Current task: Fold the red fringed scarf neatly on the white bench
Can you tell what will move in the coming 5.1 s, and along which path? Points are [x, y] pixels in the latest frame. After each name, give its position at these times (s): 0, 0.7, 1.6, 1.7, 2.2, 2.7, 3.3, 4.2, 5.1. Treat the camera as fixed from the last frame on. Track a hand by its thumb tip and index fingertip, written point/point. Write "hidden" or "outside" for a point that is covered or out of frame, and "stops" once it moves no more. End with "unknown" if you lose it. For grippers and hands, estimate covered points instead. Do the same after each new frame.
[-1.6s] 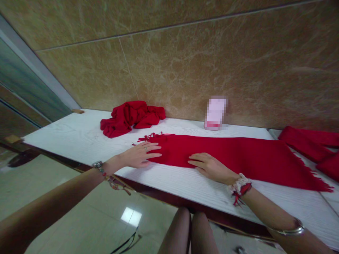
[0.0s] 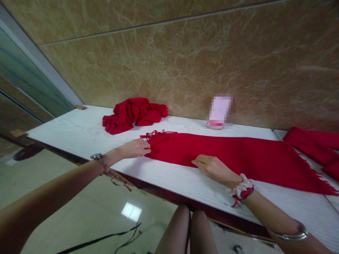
red fringed scarf: [229, 155] [227, 154] [228, 156] [228, 155] [227, 155] [226, 154] [223, 153] [219, 153] [219, 155]
left hand: [145, 150]/[147, 153] [143, 150]/[144, 154] [142, 153]/[142, 158] [143, 155]/[143, 156] [180, 150]/[183, 143] [137, 134]/[140, 132] [156, 134]/[160, 127] [159, 134]/[162, 132] unknown
right hand: [196, 165]/[192, 166] [198, 167]/[190, 165] [195, 171]/[190, 171] [195, 170]/[190, 171] [199, 159]/[196, 151] [198, 160]/[195, 150] [182, 143]/[182, 136] [170, 142]/[172, 135] [171, 142]/[171, 136]

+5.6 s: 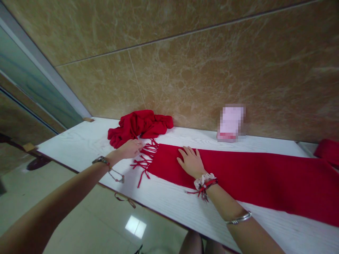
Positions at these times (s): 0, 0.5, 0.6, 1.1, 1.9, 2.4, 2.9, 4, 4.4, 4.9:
left hand: [139, 152]/[144, 151] [134, 158]/[139, 158] [134, 156]/[140, 155] [129, 159]/[134, 160] [148, 174]/[153, 175] unknown
right hand: [178, 158]/[179, 150] [178, 158]/[178, 150] [178, 158]/[178, 150] [178, 158]/[178, 150] [171, 169]/[168, 166] [170, 176]/[166, 163] [171, 172]/[172, 158] [178, 167]/[183, 154] unknown

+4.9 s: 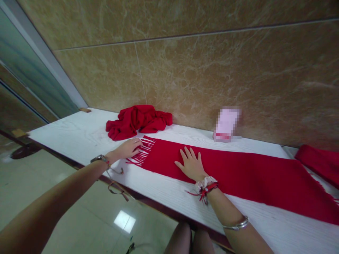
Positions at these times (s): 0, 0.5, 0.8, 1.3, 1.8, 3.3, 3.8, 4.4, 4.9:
red fringed scarf: [227, 172] [227, 173] [224, 171] [225, 173] [206, 168] [208, 164] [208, 164] [219, 162] [290, 179]
left hand: [138, 150]/[141, 149] [139, 144]/[141, 146] [147, 144]/[150, 142] [164, 152]/[168, 146] [177, 154]/[179, 147] [196, 150]/[194, 149] [198, 146]/[195, 148] [212, 138]/[209, 138] [294, 137]/[304, 133]

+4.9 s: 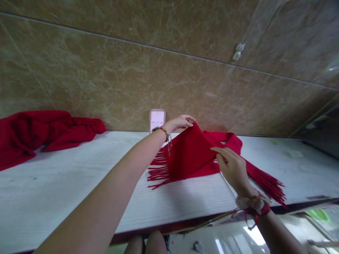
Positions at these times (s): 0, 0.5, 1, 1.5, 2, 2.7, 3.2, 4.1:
red fringed scarf: [191, 155] [191, 163] [170, 172] [169, 168] [168, 171] stops
left hand: [191, 127]/[196, 123] [196, 147]/[199, 142] [178, 151]/[180, 144] [179, 143]/[182, 142] [182, 146]/[181, 147] [170, 145]/[171, 143] [160, 149]/[161, 150] unknown
right hand: [217, 155]/[207, 151] [220, 172]/[211, 168] [199, 181]/[189, 173] [196, 172]/[188, 168] [198, 177]/[192, 174] [184, 152]/[182, 146] [180, 147]/[177, 145] [177, 156]/[173, 149]

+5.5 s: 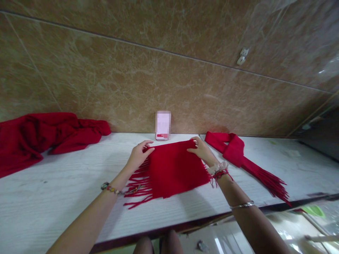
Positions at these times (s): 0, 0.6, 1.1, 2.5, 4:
red fringed scarf: [175, 169] [174, 172] [174, 171] [170, 173] [147, 172]
left hand: [152, 149]/[154, 144] [165, 166]/[166, 156] [163, 167]/[160, 155] [188, 165]/[186, 153] [144, 157]/[150, 162]
right hand: [187, 150]/[187, 141] [181, 157]/[178, 148] [189, 153]/[183, 148] [192, 156]/[188, 149] [193, 167]/[187, 159]

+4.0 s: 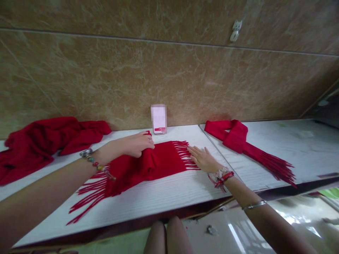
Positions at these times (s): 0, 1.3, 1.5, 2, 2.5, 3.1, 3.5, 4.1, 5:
left hand: [140, 151]/[147, 155] [141, 160]/[149, 161] [135, 159]/[142, 162] [114, 149]/[125, 155] [57, 132]/[71, 136] [60, 160]/[74, 162] [71, 161]/[86, 157] [98, 159]/[100, 152] [134, 155]/[133, 147]
right hand: [192, 157]/[186, 150] [179, 159]/[176, 150] [178, 158]/[176, 149] [179, 158]/[177, 150] [190, 159]/[186, 150] [190, 159]/[187, 150] [188, 159]/[186, 150] [182, 151]/[180, 143] [148, 162]/[150, 151]

